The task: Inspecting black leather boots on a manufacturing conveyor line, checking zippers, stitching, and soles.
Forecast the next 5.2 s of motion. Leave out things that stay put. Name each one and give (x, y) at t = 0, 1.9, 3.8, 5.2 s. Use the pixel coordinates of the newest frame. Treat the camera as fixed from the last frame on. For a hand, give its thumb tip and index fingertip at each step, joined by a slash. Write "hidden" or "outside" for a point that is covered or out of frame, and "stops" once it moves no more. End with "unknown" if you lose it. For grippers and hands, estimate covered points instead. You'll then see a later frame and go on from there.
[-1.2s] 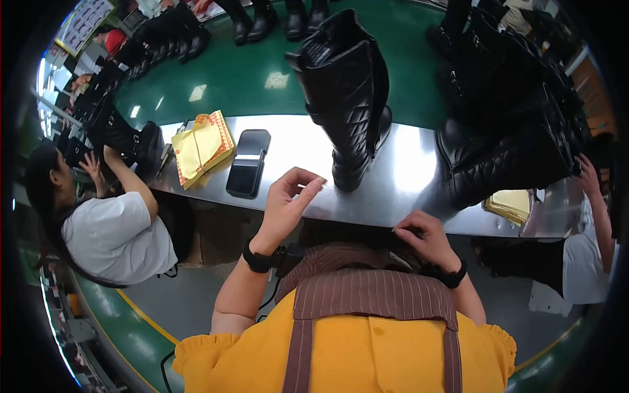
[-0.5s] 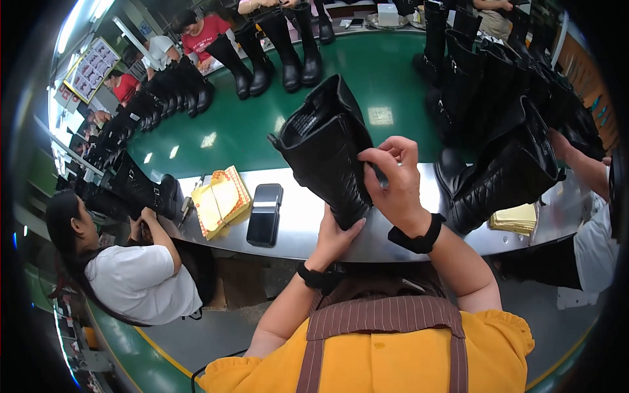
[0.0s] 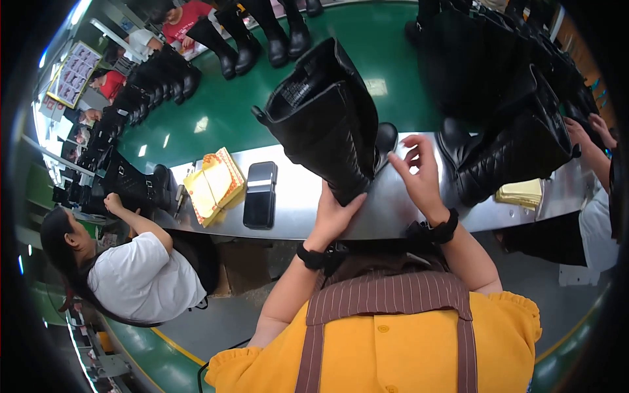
black quilted leather boot: (331, 133) (329, 132) (337, 135) (388, 120)
black quilted leather boot: (503, 149) (503, 149) (486, 139) (440, 141)
left hand: (362, 197)/(341, 170) (371, 194)/(347, 170) (363, 218)/(338, 197) (383, 197)/(361, 159)
right hand: (392, 156)/(402, 143) (486, 197)/(504, 198) (446, 196)/(451, 178) (412, 218)/(425, 180)

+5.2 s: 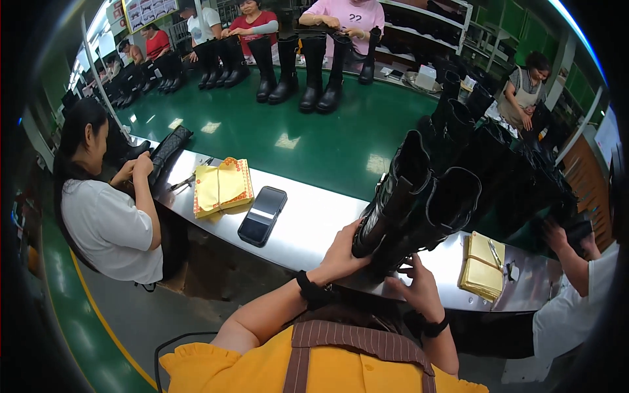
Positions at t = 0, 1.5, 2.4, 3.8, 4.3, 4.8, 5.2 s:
black quilted leather boot: (393, 196) (389, 114) (354, 87) (354, 87) (354, 87) (349, 78) (347, 74)
black quilted leather boot: (430, 224) (435, 141) (403, 111) stops
left hand: (368, 256)/(361, 219) (328, 194)/(330, 188) (324, 208)/(328, 210) (329, 192)/(329, 194) (376, 142)/(373, 130) (350, 123)/(356, 119) (355, 118)/(364, 110)
right hand: (388, 280)/(407, 252) (419, 61)/(435, 64) (351, 99)/(353, 91) (411, 277)/(417, 291) (396, 289)/(406, 302) (399, 275)/(409, 283) (402, 277)/(412, 285)

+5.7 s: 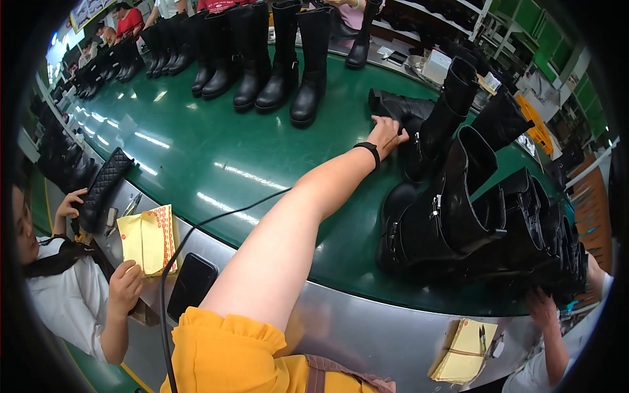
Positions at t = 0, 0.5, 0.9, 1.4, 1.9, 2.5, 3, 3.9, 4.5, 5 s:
black quilted leather boot: (403, 110) (385, 68) (345, 72) (315, 80) stops
black quilted leather boot: (442, 116) (442, 116) (442, 116) hidden hidden (413, 28) outside (238, 365) (298, 270) (285, 274)
black quilted leather boot: (496, 123) (496, 123) (496, 123) (496, 123) (485, 89) (454, 31) (455, 325) (405, 383) (470, 378) (470, 378)
left hand: (392, 139)/(395, 132) (364, 115)/(370, 103) (330, 126)/(331, 108) (487, 111)/(486, 59) (496, 129)/(484, 100) outside unknown
right hand: (367, 362)/(376, 373) (370, 366)/(380, 377) (366, 367)/(374, 379) (350, 374)/(359, 386) (364, 373)/(371, 384) (354, 370)/(362, 383) (361, 366)/(365, 376) outside/(387, 385) outside outside

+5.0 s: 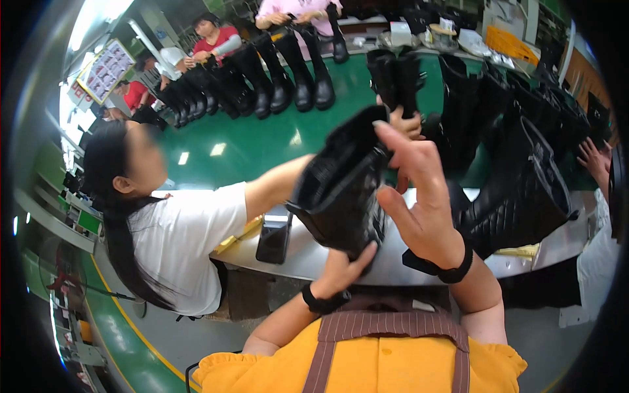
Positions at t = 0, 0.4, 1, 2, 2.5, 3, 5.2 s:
black quilted leather boot: (344, 192) (353, 206) (365, 160) (401, 177) (333, 225) (338, 229) (337, 187)
left hand: (375, 249)/(365, 220) (348, 320)/(289, 276) (379, 191)/(368, 184) (360, 172)/(341, 188) (335, 337)/(327, 300) (328, 336)/(321, 308) (503, 198)/(496, 164)
right hand: (375, 193)/(381, 140) (375, 198)/(370, 170) (389, 184)/(398, 202) (397, 248)/(402, 248) (377, 219)/(381, 188) (393, 191)/(385, 194) (473, 257)/(492, 229)

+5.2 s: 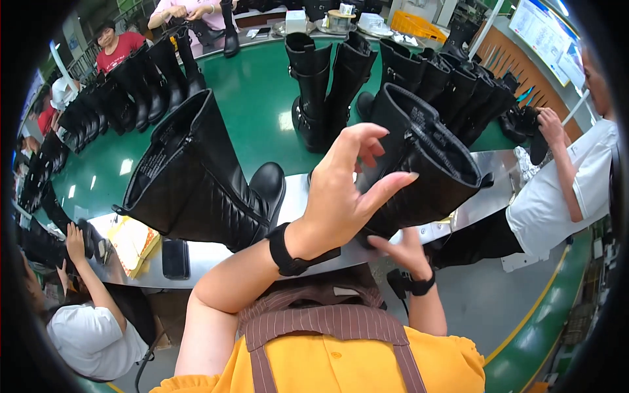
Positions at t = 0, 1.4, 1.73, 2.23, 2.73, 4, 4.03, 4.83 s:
black quilted leather boot: (208, 187) (208, 187) (208, 187) (208, 187) (209, 176) (274, 263) (274, 265) (246, 159)
black quilted leather boot: (421, 172) (405, 174) (404, 177) (396, 168) (371, 167) (332, 260) (334, 262) (335, 145)
left hand: (392, 170)/(378, 134) (356, 217)/(350, 223) (353, 222)/(348, 230) (320, 214)/(332, 220) (271, 241)/(256, 225) (255, 209)/(274, 191) (255, 210)/(275, 194) (227, 220)/(255, 205)
right hand: (379, 234)/(395, 201) (450, 157)/(503, 144) (364, 247)/(375, 219) (348, 249)/(355, 225) (325, 242)/(332, 223) (339, 202)/(331, 184) (338, 203)/(329, 186) (372, 208)/(348, 198)

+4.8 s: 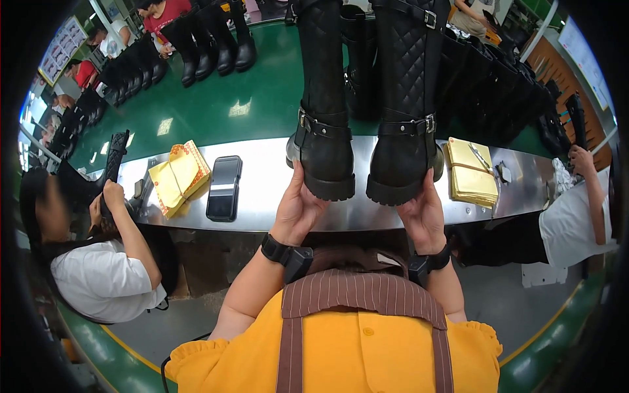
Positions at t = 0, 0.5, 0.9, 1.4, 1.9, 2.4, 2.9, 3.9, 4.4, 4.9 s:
black quilted leather boot: (322, 103) (330, 92) (336, 114) (375, 130) (350, 116) (242, 90) (265, 4) (268, 21) stops
black quilted leather boot: (408, 103) (397, 80) (384, 104) (414, 130) (416, 108) (283, 129) (287, 6) (296, 5) stops
pair of black buckled boots: (361, 64) (361, 64) (361, 64) (361, 64) (361, 64) (361, 64) (361, 64) (361, 64) (277, 42) (208, 73)
left hand: (291, 160)/(320, 151) (296, 165)/(322, 157) (300, 169)/(332, 164) (290, 149)/(325, 150) (358, 204)/(361, 174) (309, 166)/(285, 148) (293, 26)/(276, 24) (378, 107)/(350, 78) (287, 62)/(273, 62) (223, 89)/(204, 91)
right hand: (431, 171)/(408, 160) (418, 176)/(391, 164) (382, 204)/(415, 153) (378, 195)/(390, 153) (377, 195)/(394, 160) (363, 222)/(369, 188) (388, 210)/(392, 203) (381, 213)/(385, 207) (382, 210)/(386, 208) (411, 178)/(415, 165)

